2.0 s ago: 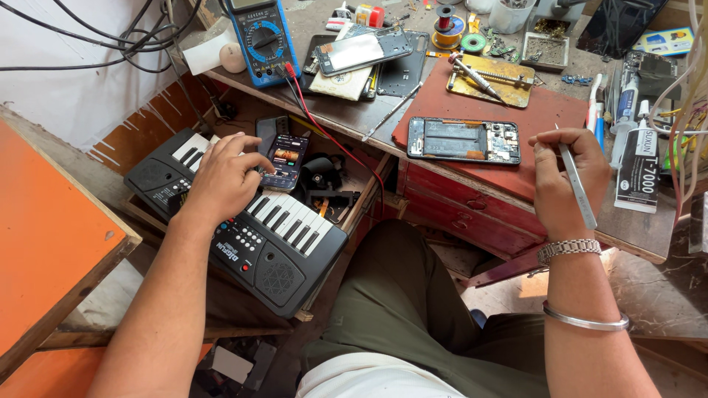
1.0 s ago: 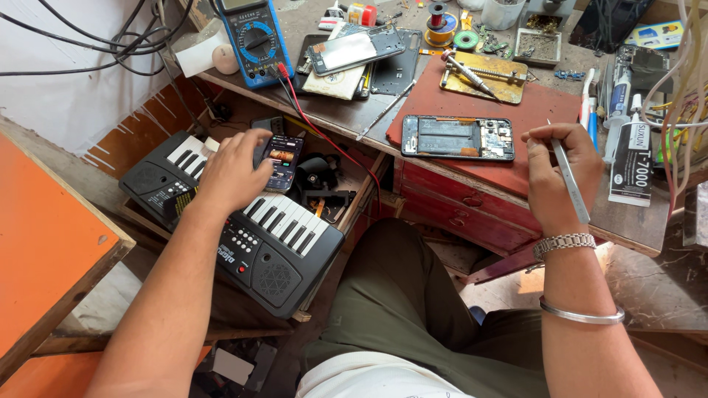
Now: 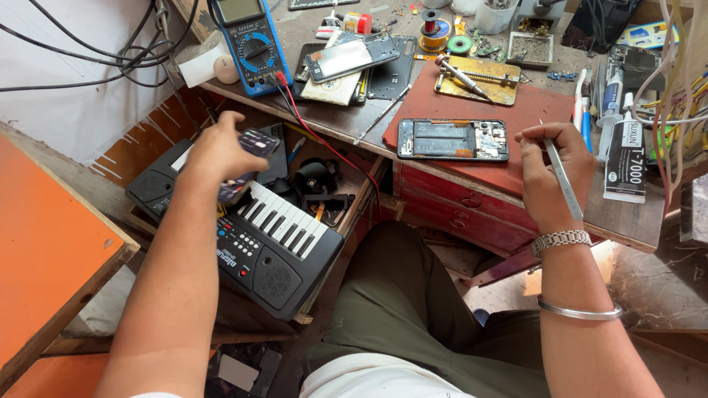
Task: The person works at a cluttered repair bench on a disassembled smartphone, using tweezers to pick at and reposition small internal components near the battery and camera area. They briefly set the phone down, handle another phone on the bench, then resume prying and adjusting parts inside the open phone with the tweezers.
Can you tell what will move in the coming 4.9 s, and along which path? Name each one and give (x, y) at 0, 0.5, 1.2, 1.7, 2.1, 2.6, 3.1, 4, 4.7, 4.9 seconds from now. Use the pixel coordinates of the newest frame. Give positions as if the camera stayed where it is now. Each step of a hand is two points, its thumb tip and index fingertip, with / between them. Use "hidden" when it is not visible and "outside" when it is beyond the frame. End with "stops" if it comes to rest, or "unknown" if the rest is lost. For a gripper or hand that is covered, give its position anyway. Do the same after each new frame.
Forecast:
opened smartphone with exposed battery: (452, 140) (452, 140) (452, 140) (452, 140) (465, 141) (455, 149) (454, 148) (465, 181) (470, 176) (469, 176)
silver metal tweezers: (561, 175) (561, 175) (555, 173) (562, 174) (578, 182) (559, 195) (551, 197) (577, 181) (597, 180) (601, 176)
black smartphone with working screen: (246, 161) (222, 182) (227, 189) (228, 200) stops
left hand: (268, 168)/(238, 113) (243, 188)/(216, 141) (252, 196)/(230, 132) (317, 164)/(307, 124) (468, 161)/(473, 128) (443, 166)/(436, 126) (439, 171)/(436, 134) (437, 210)/(455, 193) (441, 201)/(453, 187) (444, 200)/(453, 186)
right hand: (528, 138)/(529, 137) (527, 139)/(527, 137) (529, 138)/(525, 136) (527, 135)/(528, 132) (563, 135)/(553, 127) (533, 162)/(540, 153) (523, 163)/(532, 158) (532, 162)/(536, 149) (549, 162)/(557, 149) (558, 162)/(566, 147)

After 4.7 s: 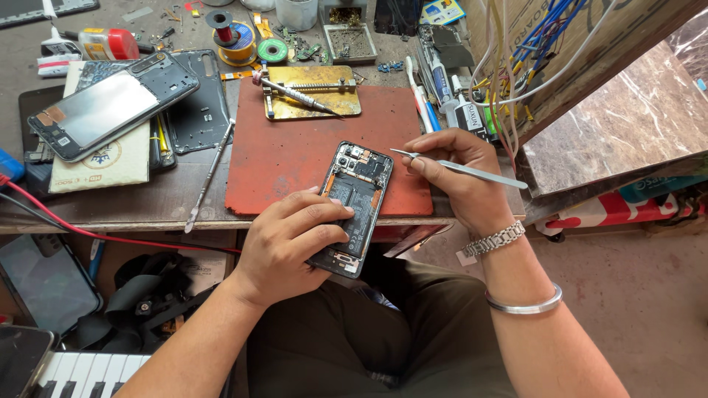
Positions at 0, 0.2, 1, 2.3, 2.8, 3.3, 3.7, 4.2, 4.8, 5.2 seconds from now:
silver metal tweezers: (462, 169) (464, 164) (470, 134) (459, 158) (452, 157) (447, 159) (452, 154) (453, 157) (455, 147) (456, 143)
right hand: (416, 163)/(418, 148) (423, 161)/(425, 143) (438, 144)/(454, 129) (420, 157)/(416, 146) (415, 159)/(411, 148) (412, 160)/(407, 152) (414, 151)/(413, 145) (415, 156)/(414, 151) (413, 145)/(416, 145) (414, 140)/(419, 143)

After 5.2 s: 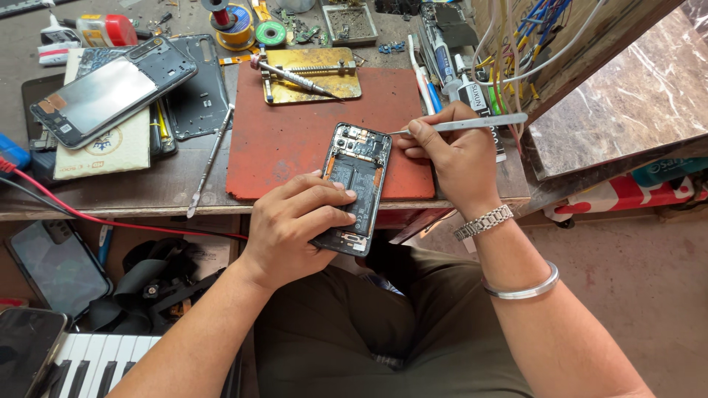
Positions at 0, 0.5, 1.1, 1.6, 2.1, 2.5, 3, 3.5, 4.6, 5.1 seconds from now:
silver metal tweezers: (459, 125) (459, 123) (434, 111) (427, 113) (428, 117) (434, 116) (425, 120) (426, 120) (436, 110) (460, 109)
right hand: (416, 122)/(422, 126) (412, 117)/(421, 123) (387, 115)/(399, 121) (380, 118)/(395, 125) (380, 118)/(390, 124) (379, 118)/(392, 124) (380, 125)/(389, 122) (376, 125)/(386, 123) (383, 113)/(393, 124) (412, 93)/(417, 98)

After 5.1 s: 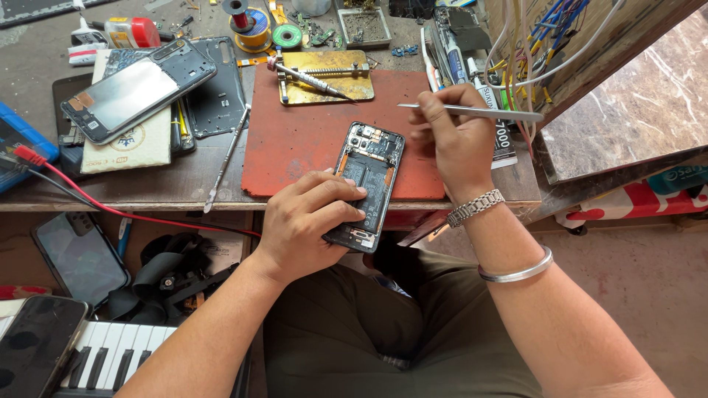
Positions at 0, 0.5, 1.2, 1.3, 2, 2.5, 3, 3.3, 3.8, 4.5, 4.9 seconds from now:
opened smartphone with exposed battery: (365, 186) (365, 186) (364, 186) (364, 187) (373, 198) stops
silver metal tweezers: (472, 112) (479, 123) (473, 117) (463, 122) (462, 142) (461, 136) (464, 135) (461, 136) (462, 132) (457, 133) (456, 132)
left hand: (350, 228)/(354, 216) (352, 227)/(355, 217) (350, 229)/(356, 217) (348, 229)/(356, 216) (348, 237)/(375, 228) (347, 247)/(371, 225) stops
right hand: (424, 95)/(430, 100) (447, 107)/(428, 98) (465, 89)/(430, 102) (451, 92)/(425, 97) (419, 134)/(413, 126) (411, 141)/(412, 136) (414, 139)/(415, 136) (410, 141)/(411, 136) stops

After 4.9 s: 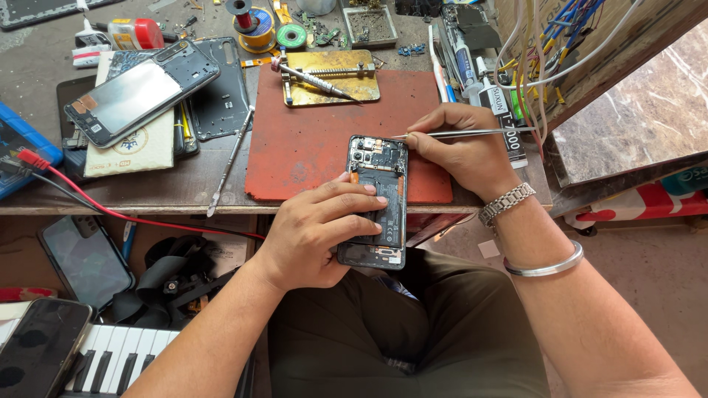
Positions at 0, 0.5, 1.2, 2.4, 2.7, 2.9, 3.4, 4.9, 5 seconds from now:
silver metal tweezers: (464, 134) (467, 137) (436, 117) (424, 104) (442, 109) (434, 100) (458, 110) (458, 132) (456, 132)
right hand: (412, 140)/(414, 135) (413, 140)/(419, 136) (387, 133)/(385, 126) (377, 132)/(379, 124) (382, 133)/(385, 128) (374, 134)/(376, 125) (391, 112)/(397, 106) (410, 126)/(416, 122) (410, 129)/(417, 122)

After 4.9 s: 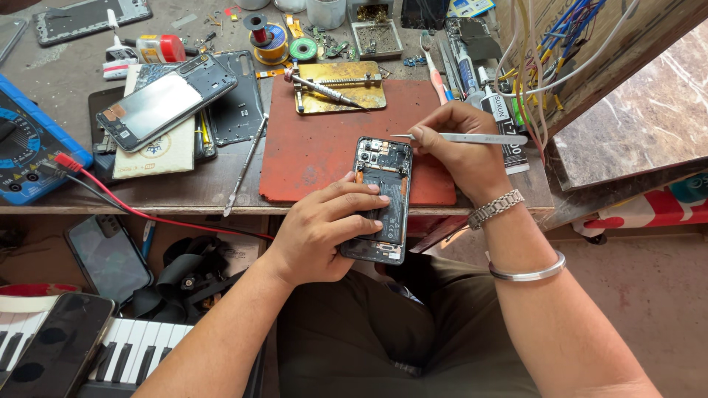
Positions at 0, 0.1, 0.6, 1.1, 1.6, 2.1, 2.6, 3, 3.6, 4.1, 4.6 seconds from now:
opened smartphone with exposed battery: (378, 200) (379, 200) (379, 200) (379, 200) (377, 200) (377, 199) (385, 206) (390, 211) stops
silver metal tweezers: (461, 138) (459, 138) (458, 139) (453, 141) (458, 136) (473, 125) (493, 132) (485, 133) (452, 145) (448, 149) (447, 148)
left hand: (352, 244)/(373, 228) (354, 245)/(373, 227) (352, 244)/(374, 227) (353, 243)/(374, 227) (353, 243)/(373, 228) (353, 242)/(373, 227) (357, 245)/(385, 224) (367, 246)/(389, 223) (357, 245)/(386, 223) stops
right hand: (415, 132)/(421, 128) (415, 135)/(422, 128) (415, 143)/(427, 133) (411, 143)/(426, 136) (412, 139)/(429, 133) (445, 108)/(443, 105) (464, 108)/(442, 102) (497, 93)/(430, 124) (405, 150)/(410, 138) (405, 157)/(411, 147) (404, 156)/(412, 152)

